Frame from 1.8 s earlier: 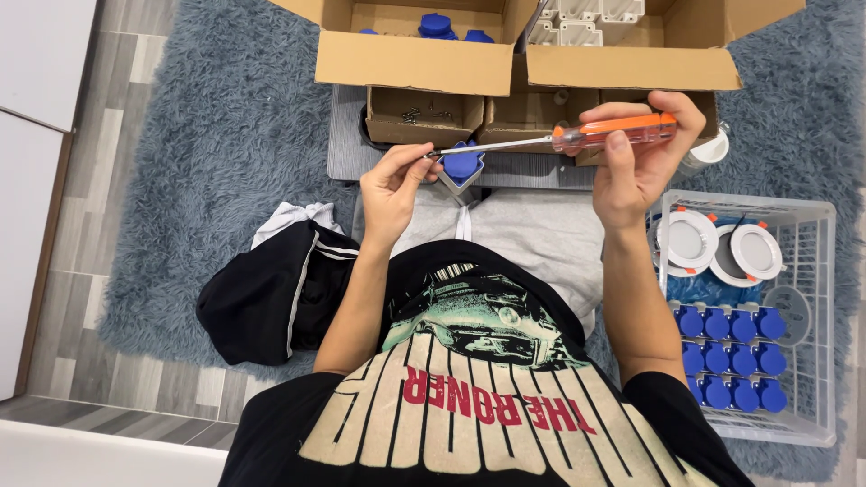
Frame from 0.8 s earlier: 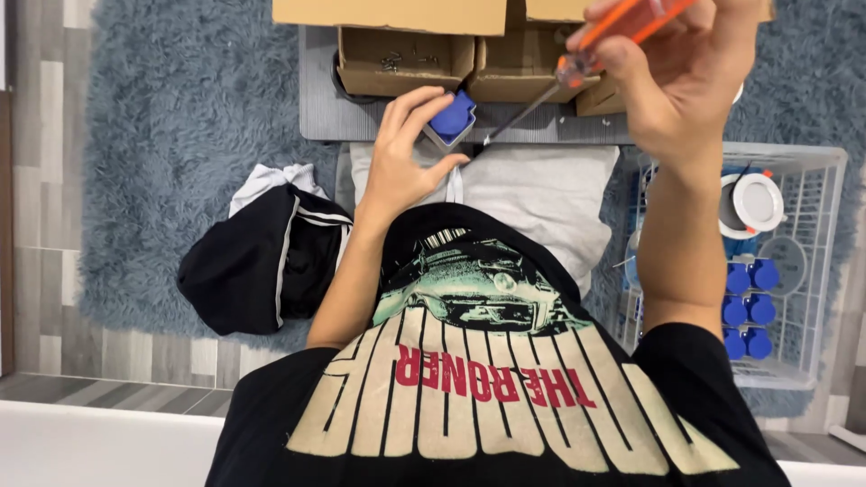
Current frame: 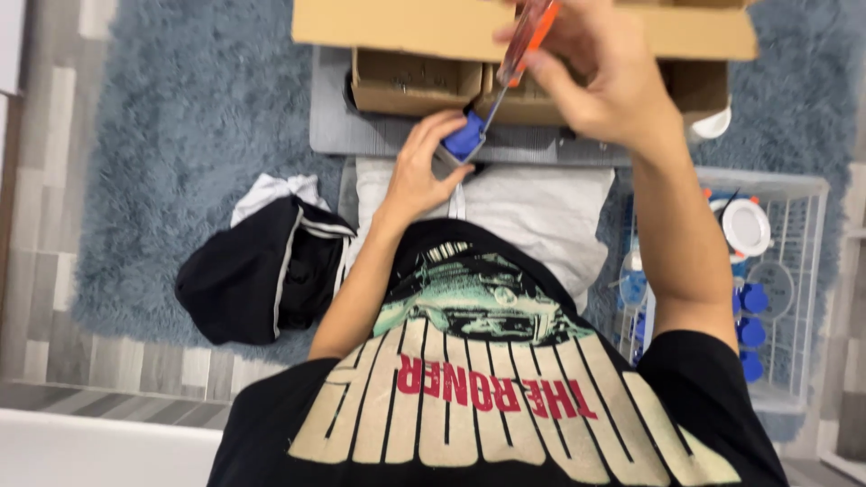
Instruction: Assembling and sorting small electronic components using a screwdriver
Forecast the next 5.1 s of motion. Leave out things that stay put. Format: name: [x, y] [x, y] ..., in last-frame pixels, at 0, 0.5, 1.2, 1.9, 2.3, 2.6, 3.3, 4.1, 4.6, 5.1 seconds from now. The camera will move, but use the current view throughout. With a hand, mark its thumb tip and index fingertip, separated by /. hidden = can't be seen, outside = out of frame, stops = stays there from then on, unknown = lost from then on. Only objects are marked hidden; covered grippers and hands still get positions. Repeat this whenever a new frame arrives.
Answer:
orange-handled screwdriver: [511, 70] [521, 44] [525, 56] [525, 66] [524, 66] [522, 77] [526, 78] [523, 76] [530, 75] [533, 82]
small metal screw: [483, 135] [491, 146] stops
right hand: [530, 62]/[524, 14] [480, 46]/outside [507, 57]/outside [514, 83]/outside [490, 52]/outside [529, 95]/[502, 5] [539, 85]/outside [536, 85]/outside [490, 64]/outside [528, 95]/[515, 6]

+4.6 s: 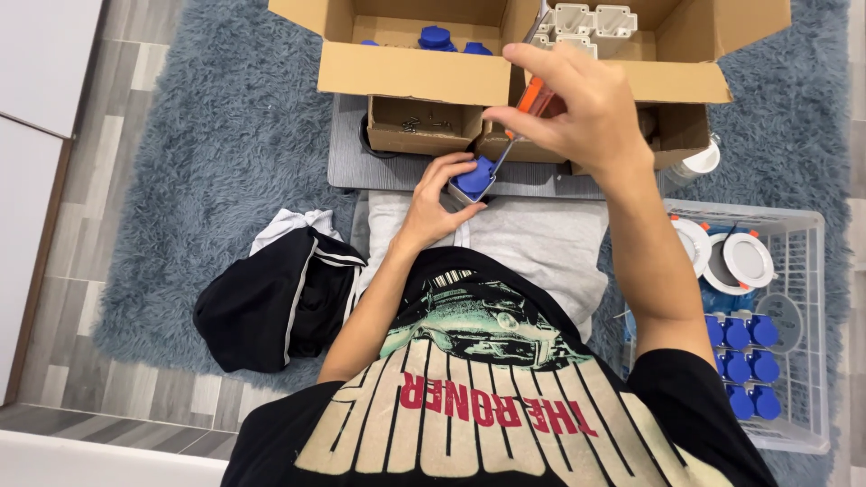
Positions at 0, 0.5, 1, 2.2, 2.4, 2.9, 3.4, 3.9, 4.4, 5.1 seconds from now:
orange-handled screwdriver: [522, 116] [524, 122] [520, 126] [517, 120] [524, 116] [536, 107] [540, 124] [507, 109] [499, 121] [510, 124]
left hand: [482, 208]/[475, 167] [482, 209]/[474, 168] [482, 208]/[475, 168] [482, 208]/[474, 168] [483, 209]/[475, 167] [489, 207]/[476, 165] [488, 209]/[478, 169] [470, 204]/[472, 168] [475, 197]/[472, 164] [445, 171]/[439, 146]
right hand: [488, 109]/[510, 48] [521, 133]/[506, 62] [522, 134]/[502, 58] [511, 141]/[513, 69] [510, 119]/[533, 50] [523, 101]/[555, 44] [540, 111]/[577, 57] [522, 117]/[553, 88] [505, 122]/[529, 102] [526, 122]/[554, 95]

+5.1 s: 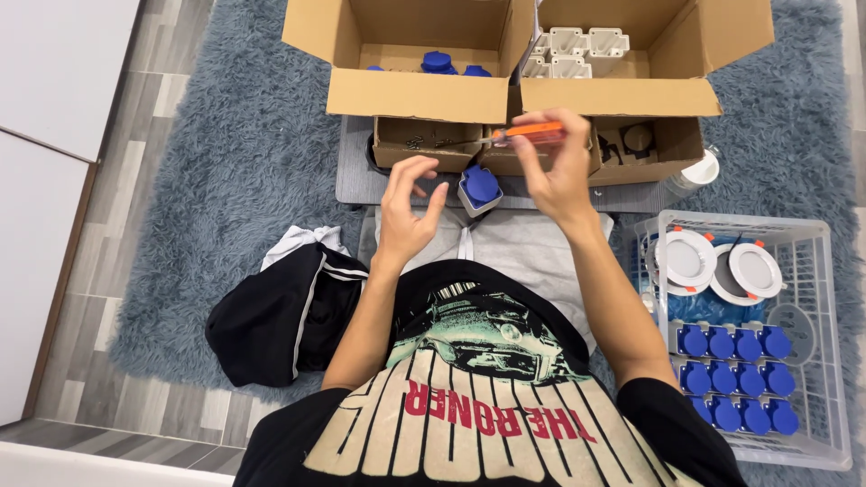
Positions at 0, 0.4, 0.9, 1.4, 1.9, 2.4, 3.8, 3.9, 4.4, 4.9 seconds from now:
orange-handled screwdriver: [503, 137] [555, 152] [559, 173] [565, 174] [568, 172] [596, 153] [534, 131] [533, 130] [530, 132] [529, 143]
small metal screw: [440, 145] [432, 143] [432, 173] [437, 179] [444, 184] [476, 200] [493, 189] stops
left hand: [443, 183]/[437, 159] [424, 175]/[411, 144] [432, 180]/[432, 163] [431, 182]/[436, 173] [441, 188]/[444, 180] [474, 207]/[471, 180] [488, 199]/[471, 169] stops
right hand: [519, 135]/[544, 108] [587, 152]/[627, 134] [594, 171]/[635, 152] [602, 172]/[644, 152] [603, 171]/[652, 143] [628, 136]/[704, 98] [508, 115]/[541, 64] [515, 124]/[538, 63] [518, 133]/[530, 73] [543, 148]/[528, 75]

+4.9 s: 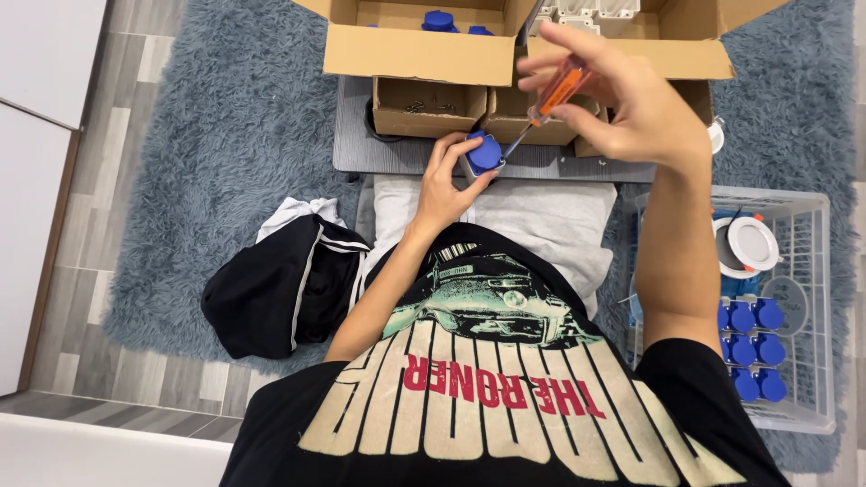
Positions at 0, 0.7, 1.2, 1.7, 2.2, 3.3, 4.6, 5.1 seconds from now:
right hand: [558, 116]/[546, 32] [550, 109]/[541, 23] [513, 91]/[535, 36] [545, 116]/[534, 42] [513, 89]/[545, 15] [543, 112]/[535, 34] [542, 115]/[530, 40] [526, 91]/[539, 46]

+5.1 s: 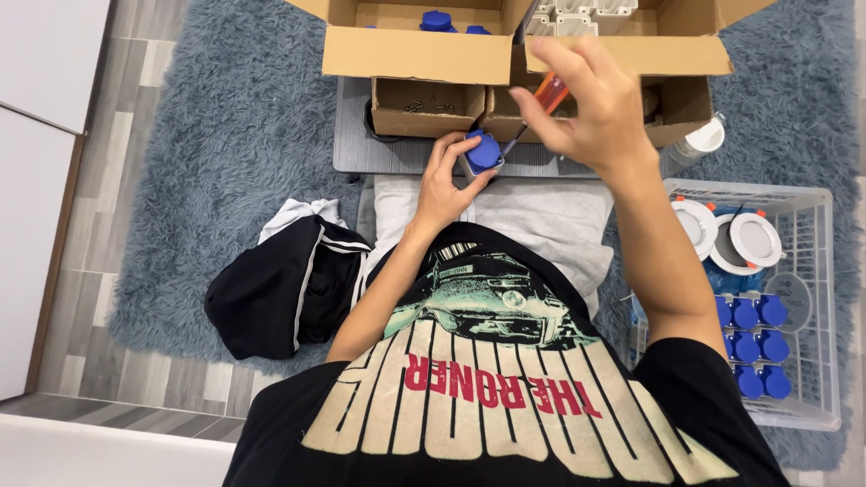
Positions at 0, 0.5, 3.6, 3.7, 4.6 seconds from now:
orange-handled screwdriver: [540, 104] [540, 117] hidden [765, 125] [504, 111]
right hand: [523, 89]/[534, 43] [518, 109]/[531, 65] unknown

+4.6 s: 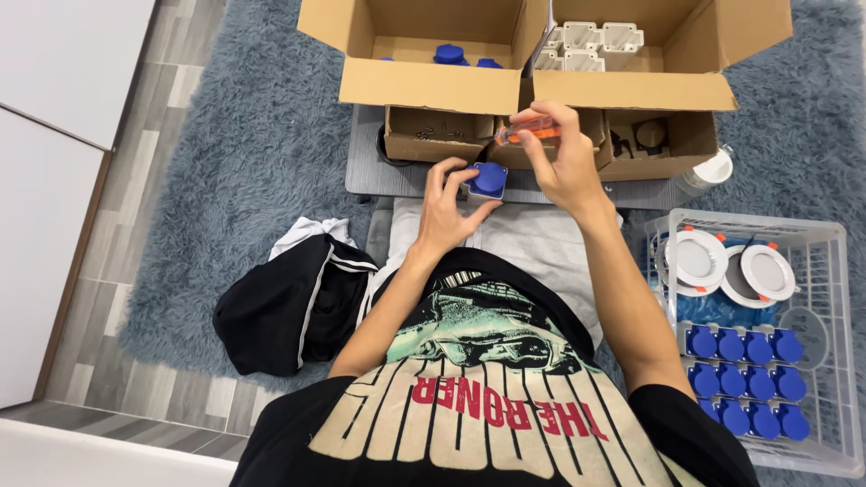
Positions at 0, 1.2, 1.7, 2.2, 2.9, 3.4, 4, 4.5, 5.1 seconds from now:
orange-handled screwdriver: [509, 135] [580, 144] [576, 159] [584, 161] [584, 164] [586, 159] [616, 150] [590, 128] [537, 116]
small metal screw: hidden [446, 146] [445, 168] [449, 168] [449, 172] [456, 175] [485, 199] [505, 175] [497, 172]
left hand: [500, 202]/[476, 173] [450, 170]/[432, 135] [450, 173]/[451, 157] [442, 172]/[443, 162] [440, 176]/[443, 166] [452, 179]/[452, 171] [485, 212]/[484, 192] [490, 213]/[482, 171] [490, 208]/[481, 177]
right hand: [521, 131]/[535, 107] [649, 139]/[665, 116] [644, 151]/[658, 131] [658, 153]/[670, 131] [650, 159]/[672, 134] [632, 156]/[667, 127] [659, 131]/[725, 91] [616, 108]/[663, 71] [550, 112]/[562, 50]

